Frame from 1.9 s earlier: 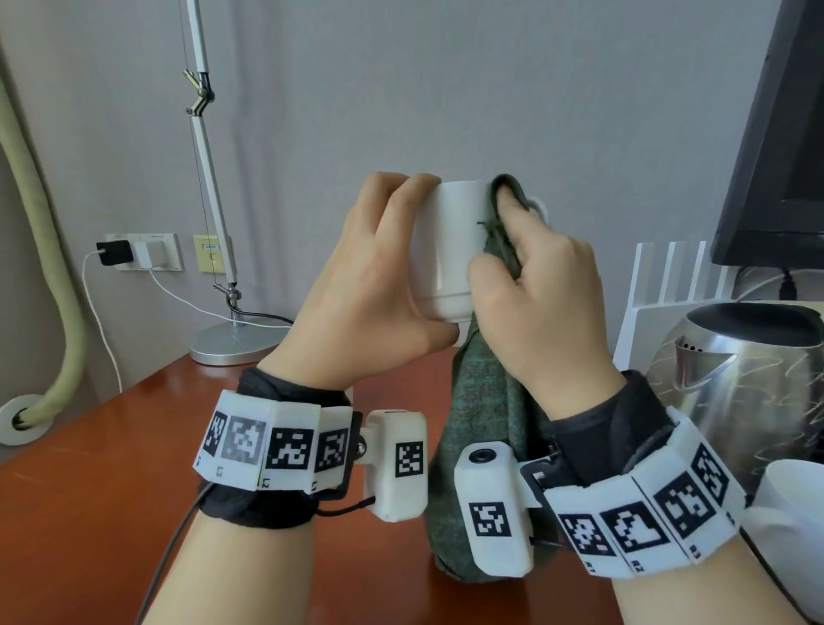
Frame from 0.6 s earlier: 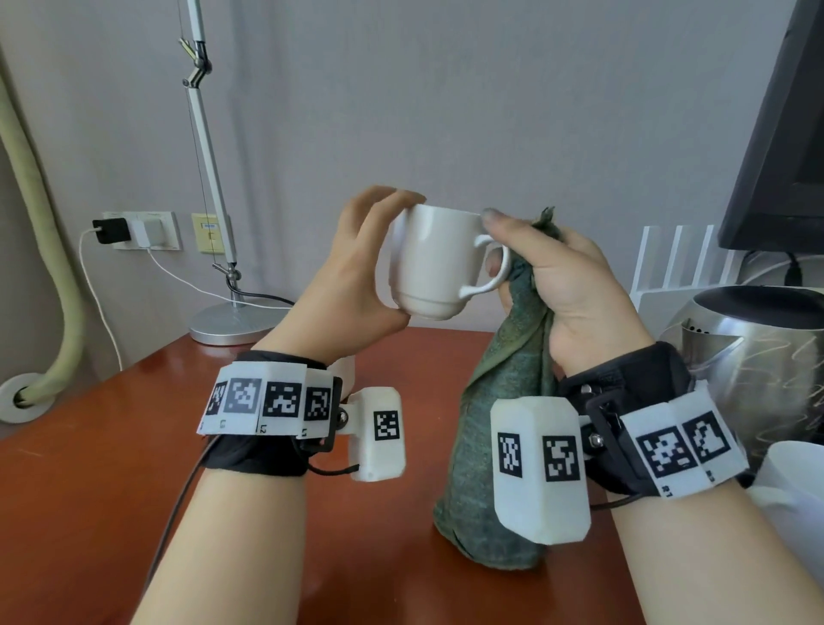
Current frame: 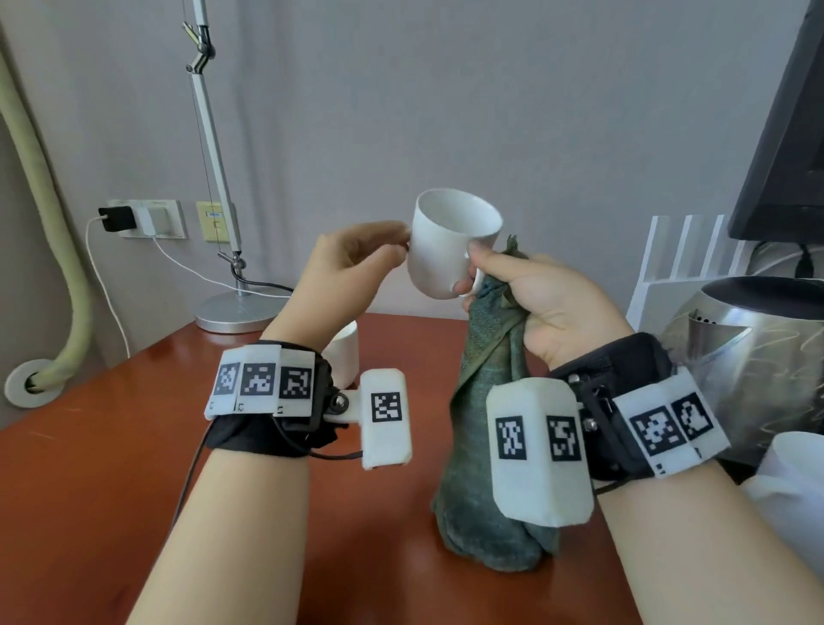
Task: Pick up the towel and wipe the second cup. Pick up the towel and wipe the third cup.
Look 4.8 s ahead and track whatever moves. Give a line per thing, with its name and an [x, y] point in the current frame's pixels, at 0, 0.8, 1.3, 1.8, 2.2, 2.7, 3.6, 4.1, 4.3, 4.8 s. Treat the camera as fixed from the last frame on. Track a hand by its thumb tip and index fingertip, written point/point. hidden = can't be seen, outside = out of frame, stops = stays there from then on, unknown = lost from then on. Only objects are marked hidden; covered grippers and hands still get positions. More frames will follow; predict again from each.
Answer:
dark green towel: [487, 387] [413, 404] [403, 412] [402, 414] [401, 416] [422, 412] [704, 496] outside hidden outside
white cup: [453, 244] [387, 337] [385, 353] stops
white cup: [341, 353] [321, 355] [321, 355] [317, 356] [318, 354] [325, 360] stops
left hand: [396, 254]/[416, 236] [311, 323]/[282, 322] [323, 341]/[321, 347] [317, 340]/[321, 342] [318, 340]/[320, 337] [330, 314]/[327, 294] [738, 263]/[738, 282] outside unknown
right hand: [463, 244]/[468, 270] [385, 330]/[387, 351] [384, 342]/[381, 366] [382, 357]/[376, 365] [376, 357]/[374, 364] [424, 315]/[406, 338] outside/[759, 241] outside unknown

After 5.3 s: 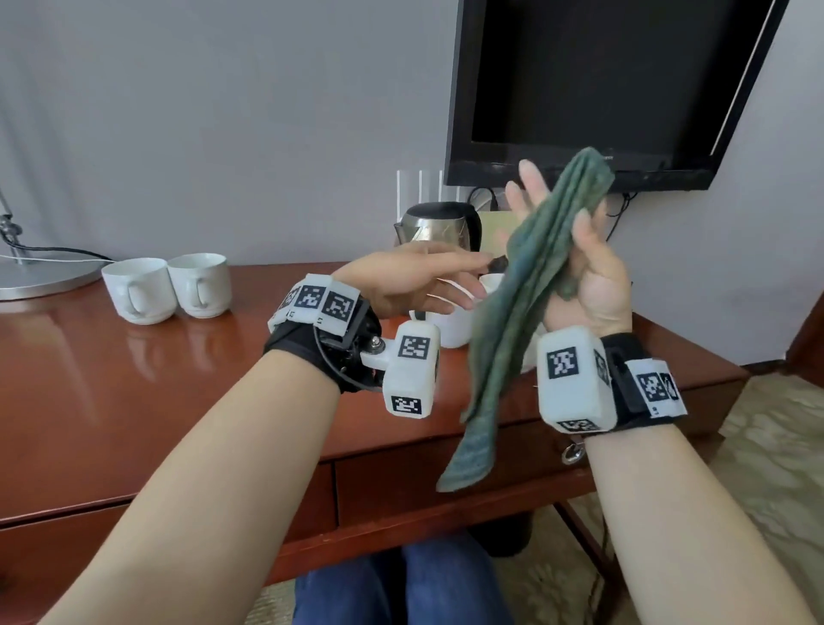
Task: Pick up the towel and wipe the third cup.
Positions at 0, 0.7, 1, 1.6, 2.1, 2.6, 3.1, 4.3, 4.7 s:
dark green towel: [521, 296] [536, 378] [529, 374] [505, 369] [367, 379] [291, 377] [306, 362] [232, 264] [242, 274]
white cup with blue marks: [451, 322] [451, 322] [451, 322] [424, 318] [282, 335] [219, 337] [227, 329] [115, 143] [121, 135]
left hand: [491, 262]/[483, 274] [444, 284]/[447, 293] [407, 333]/[438, 297] [401, 336]/[411, 310] [257, 360]/[260, 336] [203, 333]/[187, 351] [204, 300]/[197, 325] [65, 142]/[67, 149] [72, 140]/[68, 145]
right hand: [551, 202]/[543, 169] [511, 307]/[491, 293] [501, 301]/[484, 272] [471, 301]/[454, 277] [329, 296]/[314, 270] [249, 282]/[240, 254] [265, 267]/[254, 243] [196, 207]/[161, 179] [209, 211]/[177, 188]

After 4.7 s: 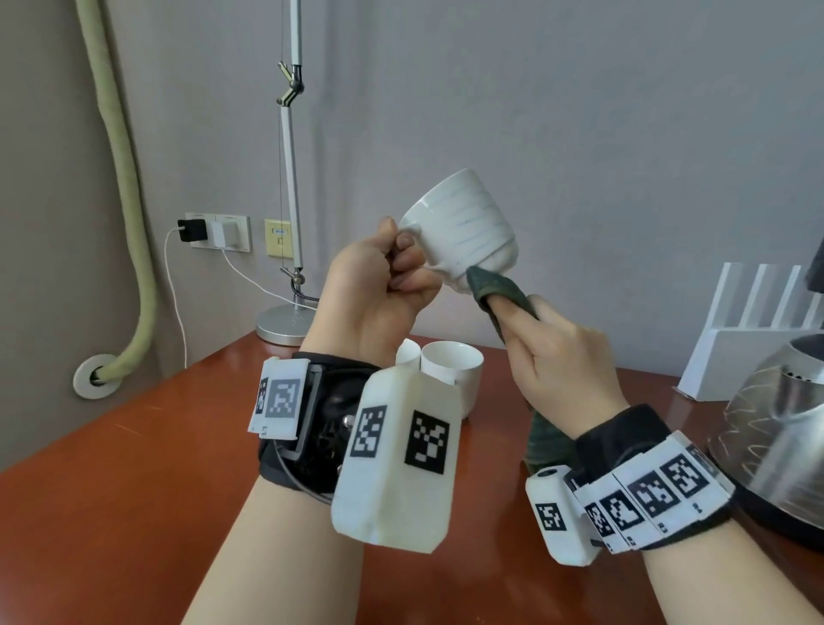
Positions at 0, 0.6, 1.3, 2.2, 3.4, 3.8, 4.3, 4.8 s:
dark green towel: [543, 423] [542, 431] [546, 411] [572, 426] [572, 434] [563, 433] [556, 429] [551, 434]
white cup with blue marks: [462, 229] [487, 235] [488, 217] [518, 242] [512, 260] [509, 264] [512, 266] [502, 264]
left hand: [394, 227]/[395, 235] [414, 241]/[417, 245] [433, 206]/[441, 249] [473, 216]/[471, 265] [464, 217]/[460, 263] [459, 220]/[460, 265] [459, 220]/[463, 263] [446, 217]/[454, 255]
right hand: [515, 321]/[484, 289] [524, 332]/[493, 300] [532, 291]/[523, 251] [531, 309]/[503, 267] [522, 323]/[487, 289] [525, 327]/[482, 303] [528, 326]/[483, 307] [517, 335]/[470, 315]

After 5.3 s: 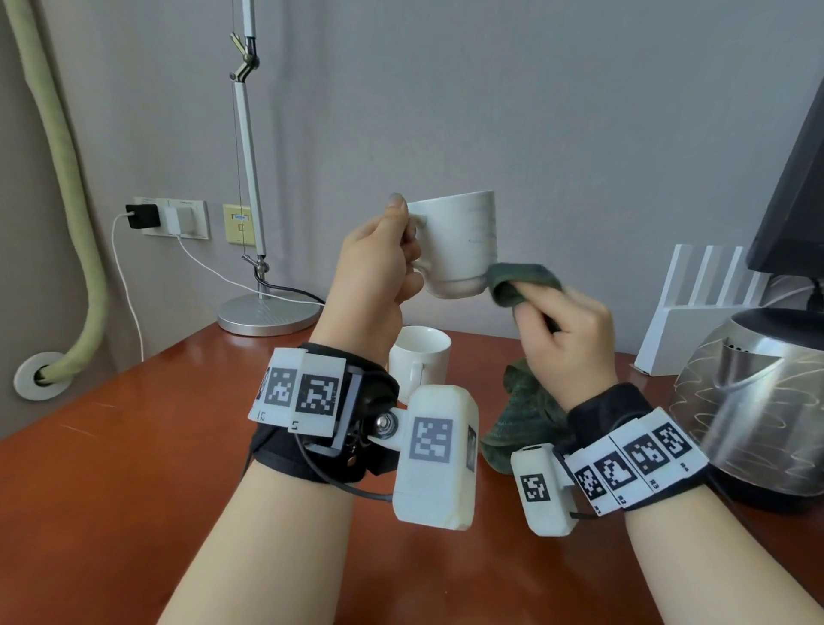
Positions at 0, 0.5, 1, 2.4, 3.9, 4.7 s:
dark green towel: [523, 393] [516, 409] [518, 407] [525, 395] [537, 326] [564, 392]
white cup with blue marks: [455, 244] [459, 238] [448, 240] [470, 239] [462, 248] [477, 274]
left hand: [396, 201]/[409, 236] [401, 203]/[415, 236] [389, 204]/[407, 238] [420, 196]/[433, 236] [397, 206]/[398, 231] [495, 284]/[475, 191]
right hand: [531, 298]/[500, 280] [497, 304]/[475, 273] [505, 300]/[484, 270] [506, 274]/[489, 234] [473, 338]/[527, 209] [478, 330]/[509, 216]

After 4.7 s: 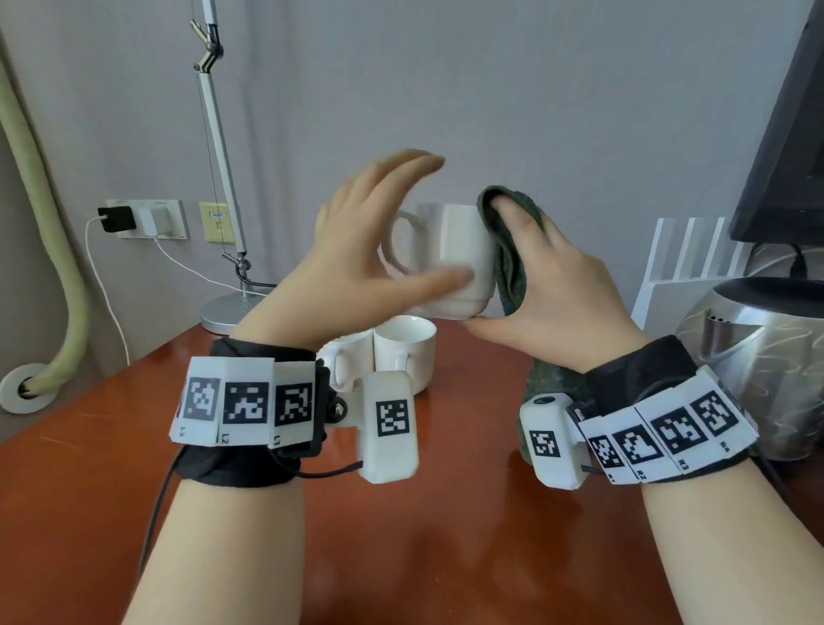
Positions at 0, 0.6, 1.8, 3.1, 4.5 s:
dark green towel: [546, 374] [544, 362] [524, 356] [520, 355] [518, 349]
white cup with blue marks: [453, 259] [451, 237] [397, 182] [397, 171] [400, 192]
left hand: [468, 267]/[445, 172] [458, 285]/[429, 191] [434, 246]/[357, 143] [431, 241]/[351, 132] [445, 254]/[372, 153]
right hand: [457, 316]/[483, 197] [465, 298]/[490, 180] [502, 258]/[457, 223] [504, 267]/[465, 215] [518, 251]/[476, 257]

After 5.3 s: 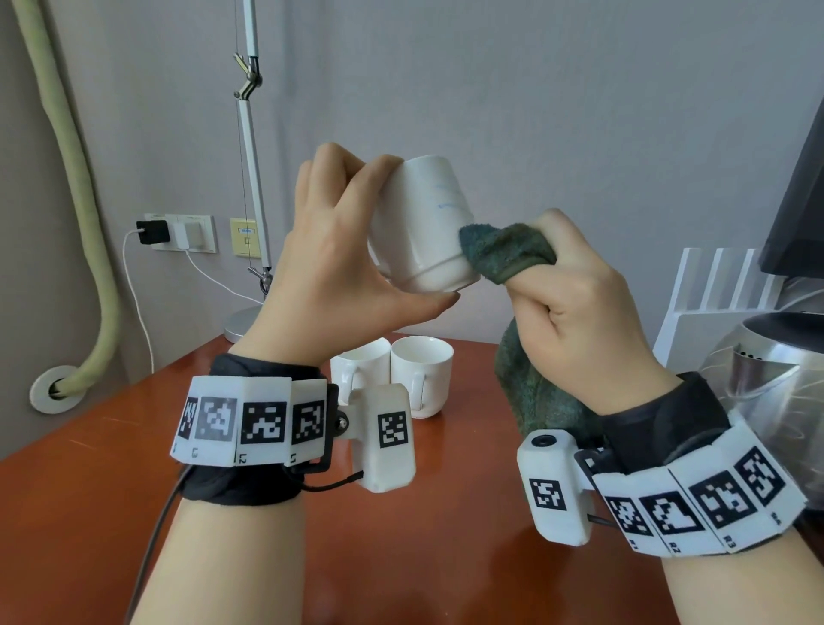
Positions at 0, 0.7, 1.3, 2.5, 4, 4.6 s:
dark green towel: [528, 380] [542, 385] [531, 386] [537, 388] [509, 396] [540, 366]
white cup with blue marks: [421, 225] [455, 243] [464, 244] [494, 272] [496, 182] [486, 172]
left hand: [464, 282]/[405, 179] [484, 300]/[437, 191] [496, 308]/[450, 193] [521, 330]/[492, 216] [484, 267]/[418, 139] [493, 265]/[418, 129]
right hand: [527, 280]/[497, 291] [548, 275]/[544, 296] [540, 282]/[537, 297] [555, 275]/[523, 279] [451, 268]/[508, 214] [525, 230]/[515, 210]

